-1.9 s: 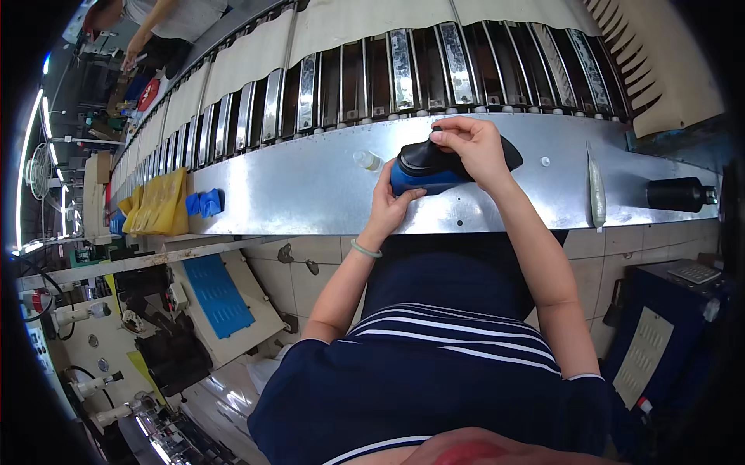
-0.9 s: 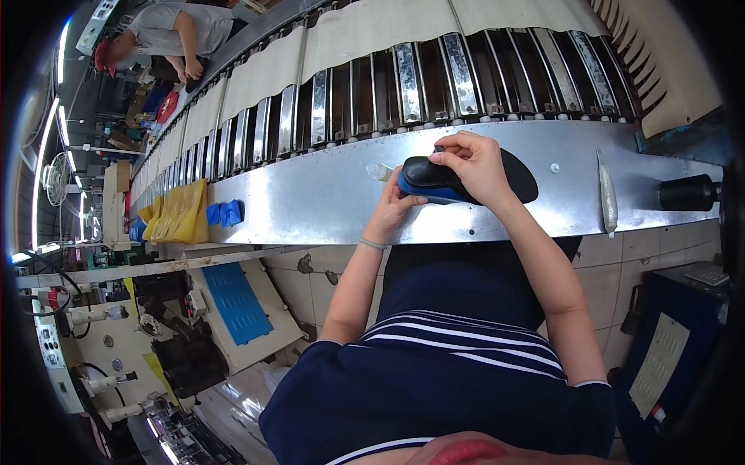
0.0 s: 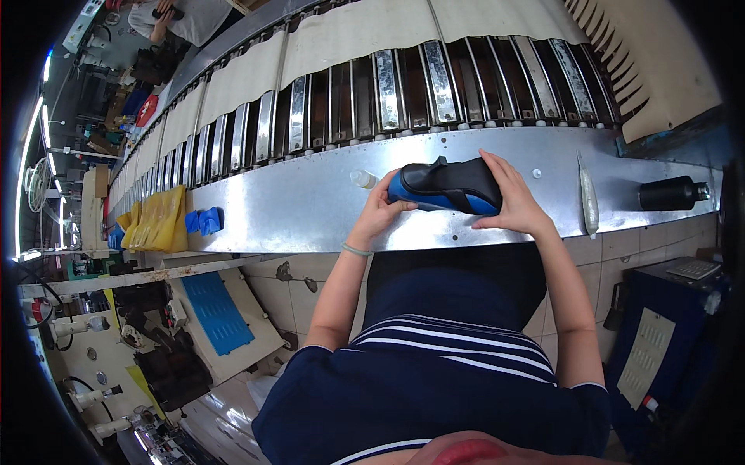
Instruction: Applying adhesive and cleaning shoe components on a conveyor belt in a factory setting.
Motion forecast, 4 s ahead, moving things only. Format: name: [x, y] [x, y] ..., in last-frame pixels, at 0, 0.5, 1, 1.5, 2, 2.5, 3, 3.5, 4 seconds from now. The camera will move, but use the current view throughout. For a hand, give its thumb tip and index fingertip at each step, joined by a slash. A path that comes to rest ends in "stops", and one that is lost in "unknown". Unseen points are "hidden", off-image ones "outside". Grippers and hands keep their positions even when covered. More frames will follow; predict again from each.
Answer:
black heeled sandal on blue last: [446, 187] [450, 191] [457, 207] [449, 52] outside stops
clear bottle with yellow label: [363, 179] [363, 179] [348, 167] [336, 148] [341, 153] [344, 152] [436, 20] outside outside
left hand: [416, 207]/[412, 173] [377, 207]/[346, 191] [367, 178]/[357, 177] [358, 171]/[347, 170] [364, 187]/[347, 180] [364, 185]/[347, 179] [454, 66]/[439, 60] [427, 156]/[408, 126] [411, 168]/[395, 146]
right hand: [476, 226]/[482, 152] [475, 229]/[483, 170] [478, 234]/[482, 189] [460, 55]/[475, 59] outside outside [448, 75]/[435, 50] [494, 8]/[498, 2] outside

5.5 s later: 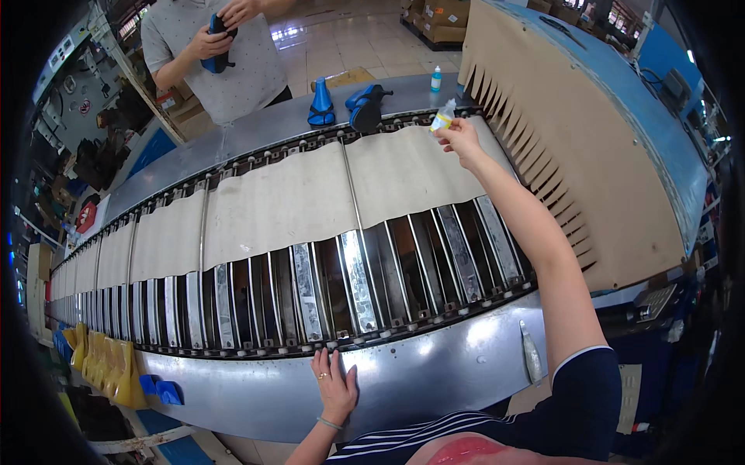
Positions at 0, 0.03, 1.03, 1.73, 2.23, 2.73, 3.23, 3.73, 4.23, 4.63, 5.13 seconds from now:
clear bottle with yellow label: [443, 117] [442, 122] [440, 92] stops
left hand: [354, 372]/[335, 354] [355, 373]/[336, 354] [373, 402]/[349, 375] [347, 377]/[326, 362] [309, 406]/[284, 400] [308, 407]/[282, 401] [313, 407]/[287, 402] [317, 403]/[291, 399] [318, 403]/[291, 399] [321, 402]/[293, 397] [333, 403]/[314, 390]
right hand: [432, 132]/[439, 123] [431, 137]/[440, 128] [428, 100]/[451, 85] [371, 383]/[380, 380] [403, 430]/[389, 408] [407, 427]/[382, 413] [412, 428]/[385, 413] [430, 422]/[397, 410] [448, 411]/[417, 391] unknown

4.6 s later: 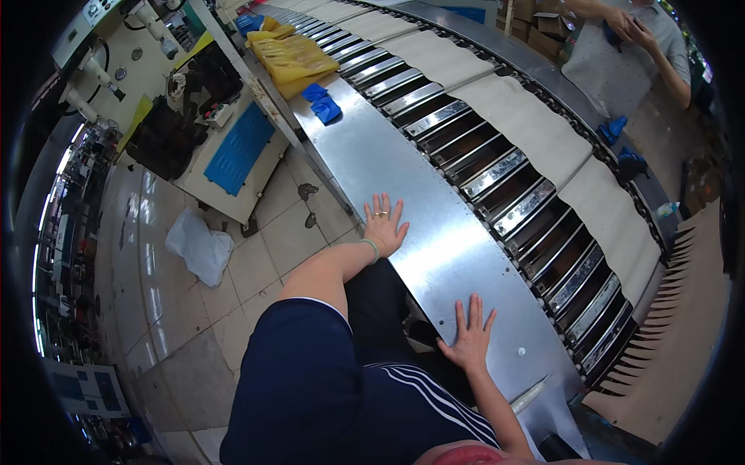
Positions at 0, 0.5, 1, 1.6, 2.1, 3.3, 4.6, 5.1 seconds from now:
left hand: [406, 223]/[398, 199] [411, 233]/[416, 213] [409, 244]/[414, 222] [412, 242]/[416, 215] [407, 252]/[415, 219] [419, 245]/[421, 218] unknown

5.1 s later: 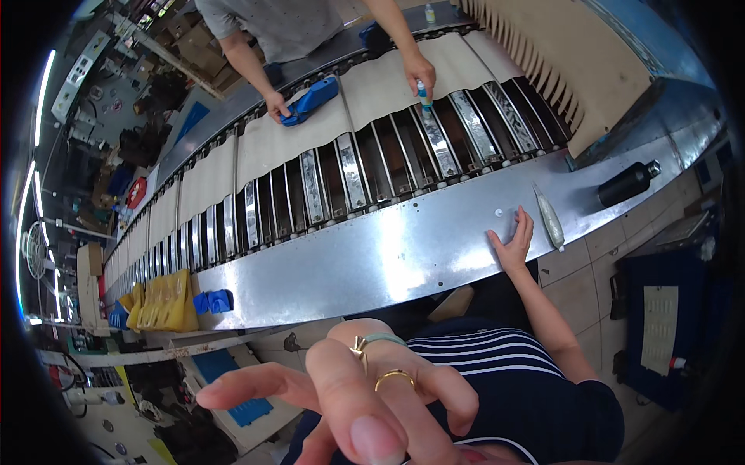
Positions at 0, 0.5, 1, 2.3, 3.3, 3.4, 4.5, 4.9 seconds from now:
teal bottle with white cap: [424, 95] [424, 95] [424, 95] [424, 95] hidden hidden [462, 218] [478, 223]
left hand: outside/[158, 399] [396, 268]/[343, 206] [349, 265]/[349, 268] [366, 220]/[346, 207] [371, 221]/[352, 209] [372, 219]/[354, 207] [378, 205]/[357, 196] [375, 270]/[371, 262]
right hand: [491, 234]/[521, 206] [494, 233]/[520, 208] [499, 213]/[515, 190] [469, 112]/[465, 119] [470, 121]/[468, 128] [474, 126]/[473, 133] [451, 221]/[448, 215] [454, 217]/[455, 201]

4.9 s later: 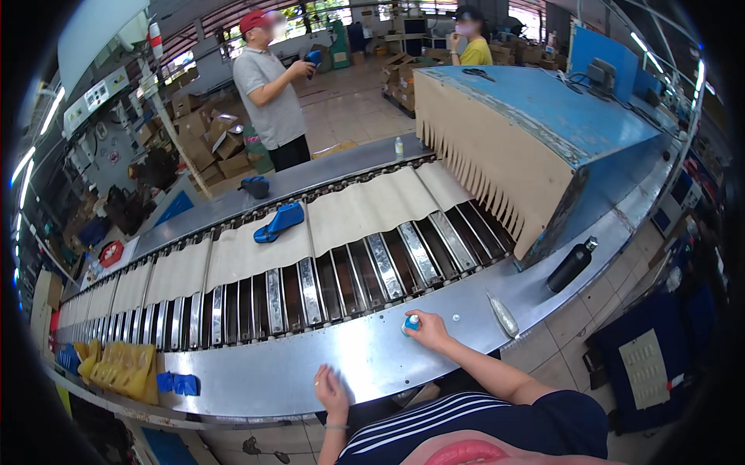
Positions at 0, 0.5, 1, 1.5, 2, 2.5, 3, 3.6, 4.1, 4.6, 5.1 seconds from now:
left hand: [332, 375]/[328, 369] [313, 391]/[303, 387] [314, 392]/[305, 388] [316, 392]/[308, 388] [320, 392]/[312, 386] [322, 392]/[314, 385] unknown
right hand: [404, 330]/[405, 316] [394, 333]/[401, 323] [394, 336]/[403, 327] [397, 333]/[405, 324] [403, 334]/[410, 325] [403, 333]/[412, 323] [405, 331]/[414, 321] [407, 330]/[415, 320] stops

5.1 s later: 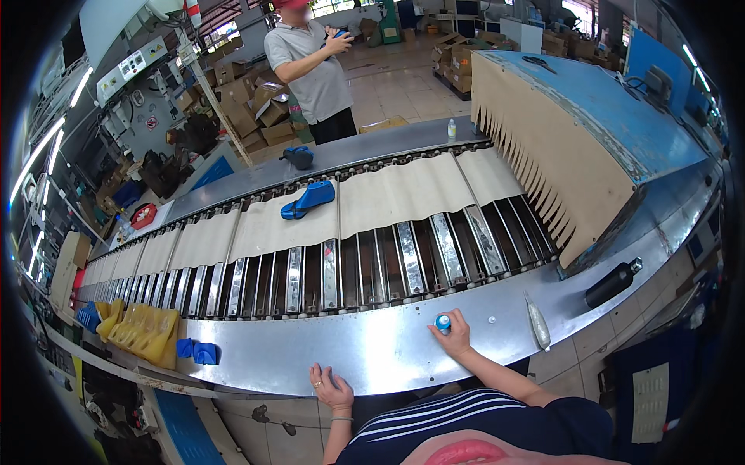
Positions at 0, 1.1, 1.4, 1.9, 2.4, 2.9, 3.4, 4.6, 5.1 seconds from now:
right hand: [430, 327]/[441, 319] [433, 327]/[442, 319] [433, 327]/[443, 318] [435, 327]/[443, 318] [436, 326]/[445, 318] [437, 326]/[446, 317] [439, 325]/[448, 316] [425, 332]/[426, 326] [428, 342]/[433, 336]

